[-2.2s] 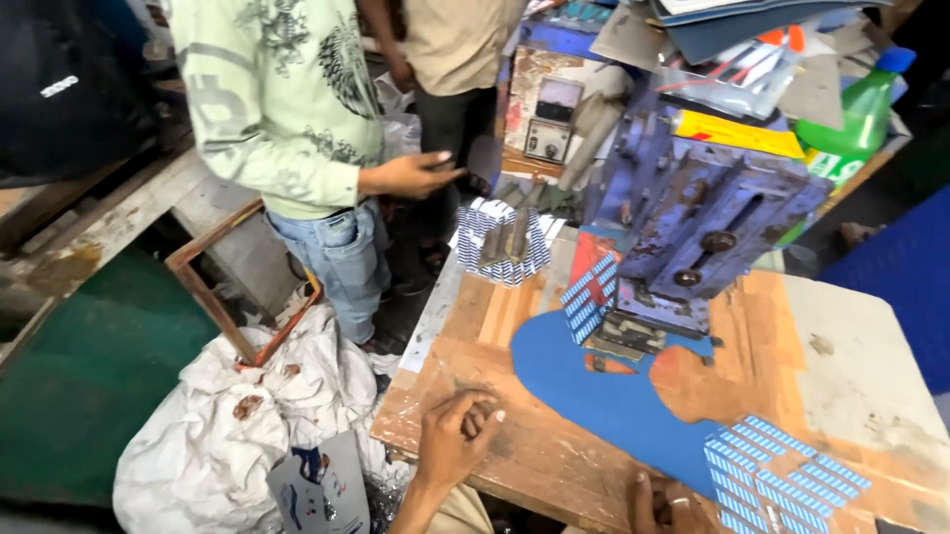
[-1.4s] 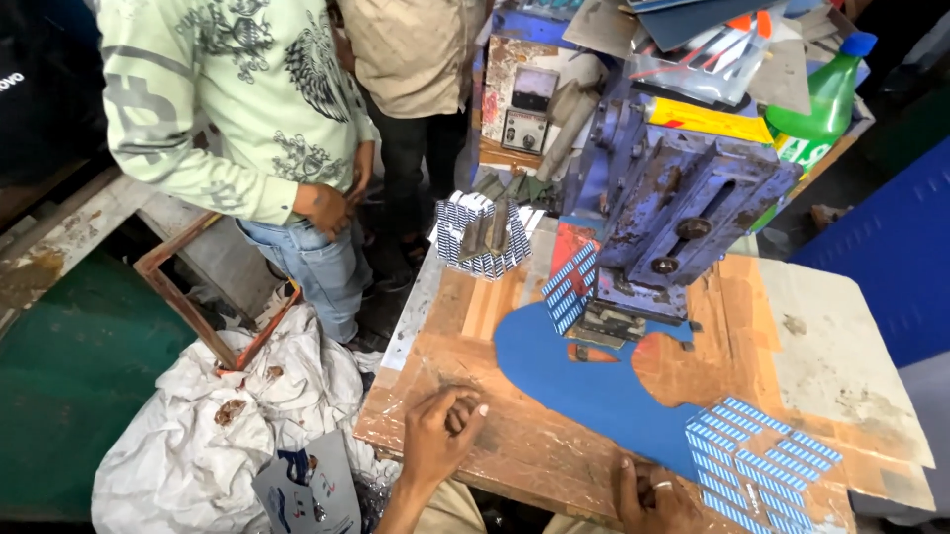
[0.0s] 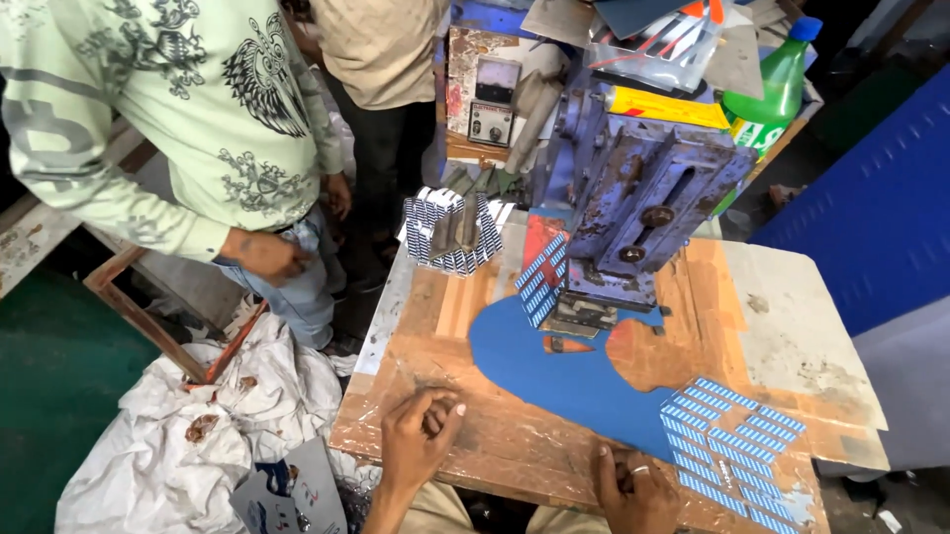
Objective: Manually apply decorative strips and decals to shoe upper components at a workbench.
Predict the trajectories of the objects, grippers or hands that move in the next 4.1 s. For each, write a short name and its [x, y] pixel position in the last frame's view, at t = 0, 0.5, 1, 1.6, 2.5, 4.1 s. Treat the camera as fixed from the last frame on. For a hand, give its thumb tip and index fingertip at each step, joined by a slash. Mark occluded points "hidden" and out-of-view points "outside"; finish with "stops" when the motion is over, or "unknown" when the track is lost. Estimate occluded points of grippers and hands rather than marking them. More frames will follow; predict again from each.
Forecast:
right hand: [605, 449]/[620, 472] [502, 463]/[511, 466] [567, 478]/[574, 482] outside outside/[613, 517] outside

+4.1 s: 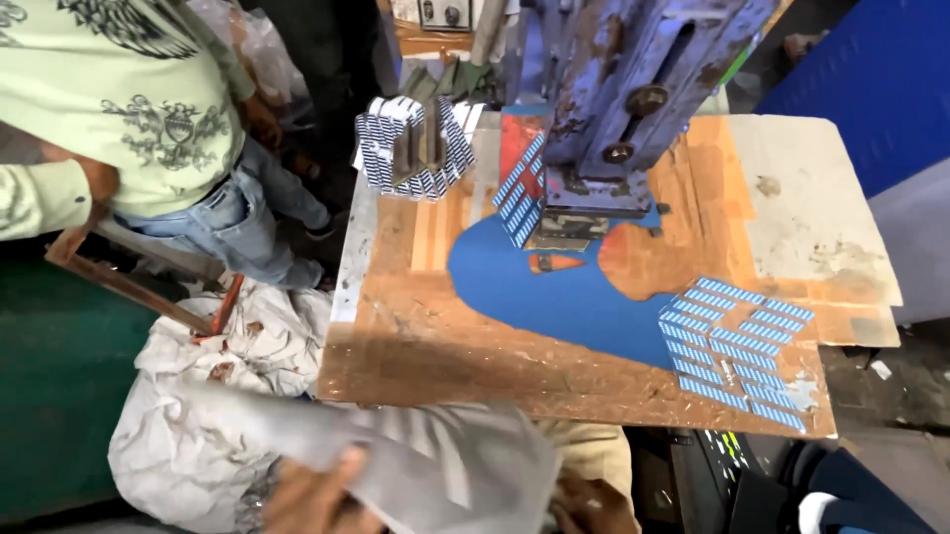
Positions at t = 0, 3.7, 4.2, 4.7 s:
translucent film sheet with striped shoe pattern: [423, 463] [441, 329] [490, 418] [532, 494]
left hand: [359, 481]/[349, 463] [470, 415]/[455, 380] unknown

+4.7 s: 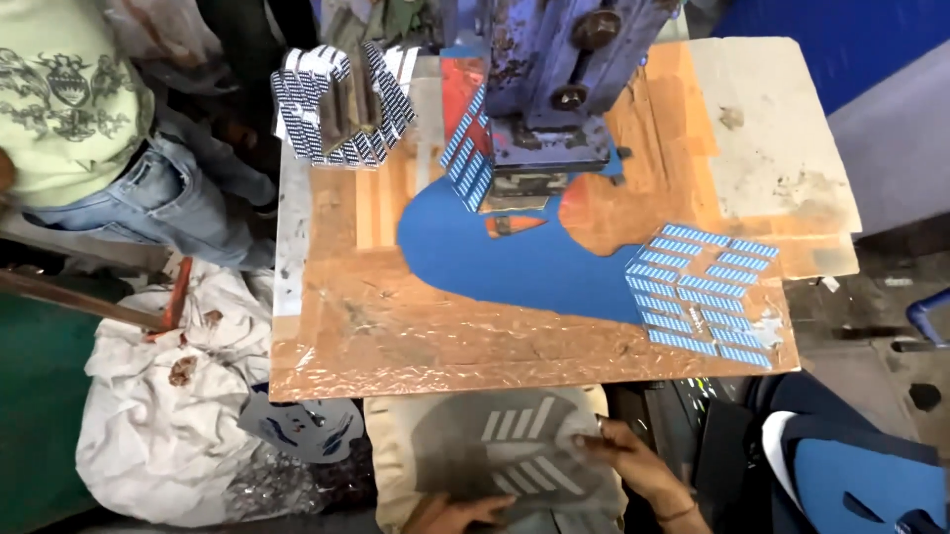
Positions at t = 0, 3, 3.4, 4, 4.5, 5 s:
right hand: [594, 451]/[585, 430] [639, 405]/[637, 389] [639, 402]/[647, 406] [530, 450]/[541, 450] [528, 443]/[536, 445] [527, 441]/[537, 444]

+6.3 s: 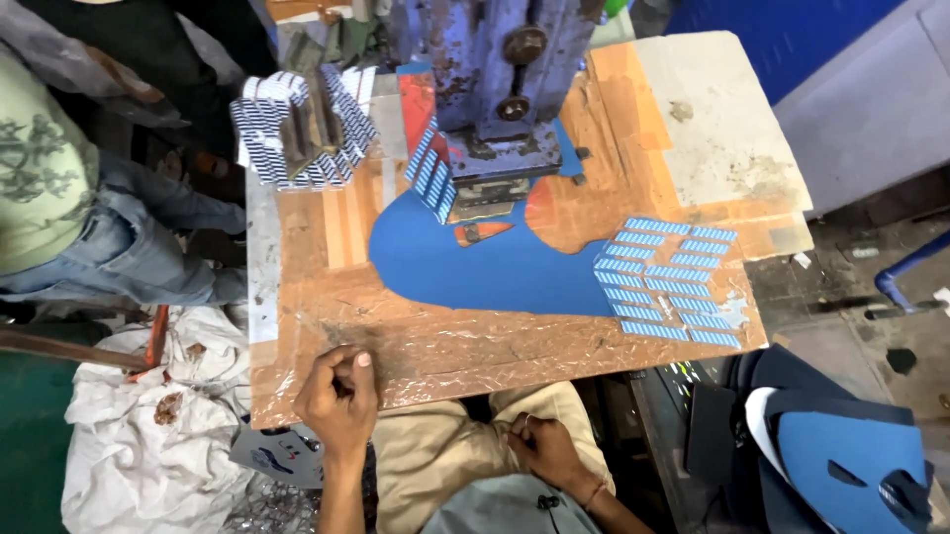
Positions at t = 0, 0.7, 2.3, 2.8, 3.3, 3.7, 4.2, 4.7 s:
left hand: [360, 351]/[350, 348] [365, 350]/[354, 347] [340, 18]/[329, 21] [341, 16]/[328, 22] [262, 140]/[258, 137] [338, 348]/[332, 345] [342, 350]/[339, 349] [340, 354]/[341, 365]

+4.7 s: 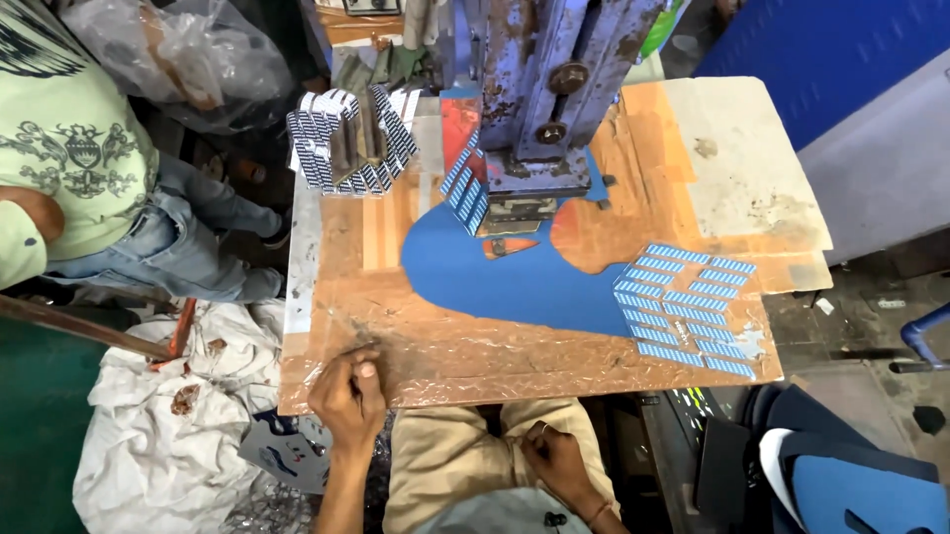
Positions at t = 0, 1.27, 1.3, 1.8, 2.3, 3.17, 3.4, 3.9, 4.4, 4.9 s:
blue and white decal strip sheet: [465, 187] [465, 187] [465, 187] [465, 187] [465, 187] [465, 187] [465, 187] [465, 187] [466, 178] [556, 141]
left hand: [366, 355]/[364, 367] [363, 359]/[366, 357] [363, 359]/[366, 359] [362, 356]/[363, 362] [364, 355]/[367, 354] [364, 355]/[364, 363] [363, 349]/[365, 352] [444, 228]/[421, 208] [460, 194]/[452, 196] [468, 135]/[475, 133]
right hand: [523, 443]/[530, 446] [522, 441]/[532, 448] [523, 441]/[531, 448] [519, 445]/[528, 450] [519, 474]/[523, 468] [537, 467]/[542, 463] [539, 463]/[543, 457] [659, 277]/[660, 269] [559, 155]/[557, 132] [566, 171]/[563, 152]

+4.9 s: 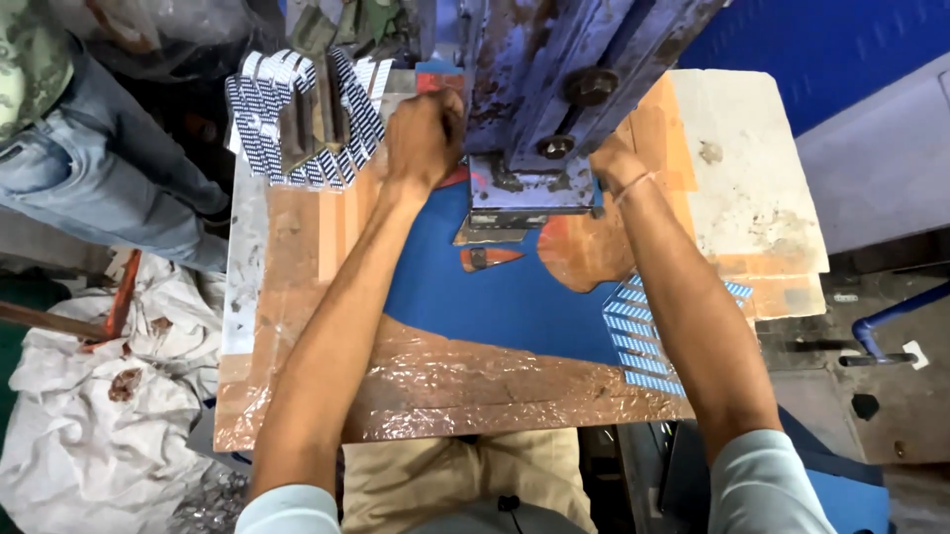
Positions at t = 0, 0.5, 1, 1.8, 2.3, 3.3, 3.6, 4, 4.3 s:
blue and white decal strip sheet: [554, 130] [637, 95] [722, 196] [705, 203] stops
left hand: [451, 117]/[459, 115] [456, 64]/[453, 62] [413, 231]/[396, 194] [411, 233]/[402, 203] [420, 231]/[406, 202] [509, 246]/[514, 238] [506, 251]/[504, 246] [476, 262]/[473, 258] [339, 339]/[340, 329]
right hand: [559, 154]/[556, 131] [627, 39]/[638, 15] [743, 193]/[782, 148] [548, 202]/[555, 161] [534, 357]/[529, 342] [531, 443]/[536, 427] [560, 429]/[558, 421] [550, 407]/[556, 406] [551, 417]/[554, 411]

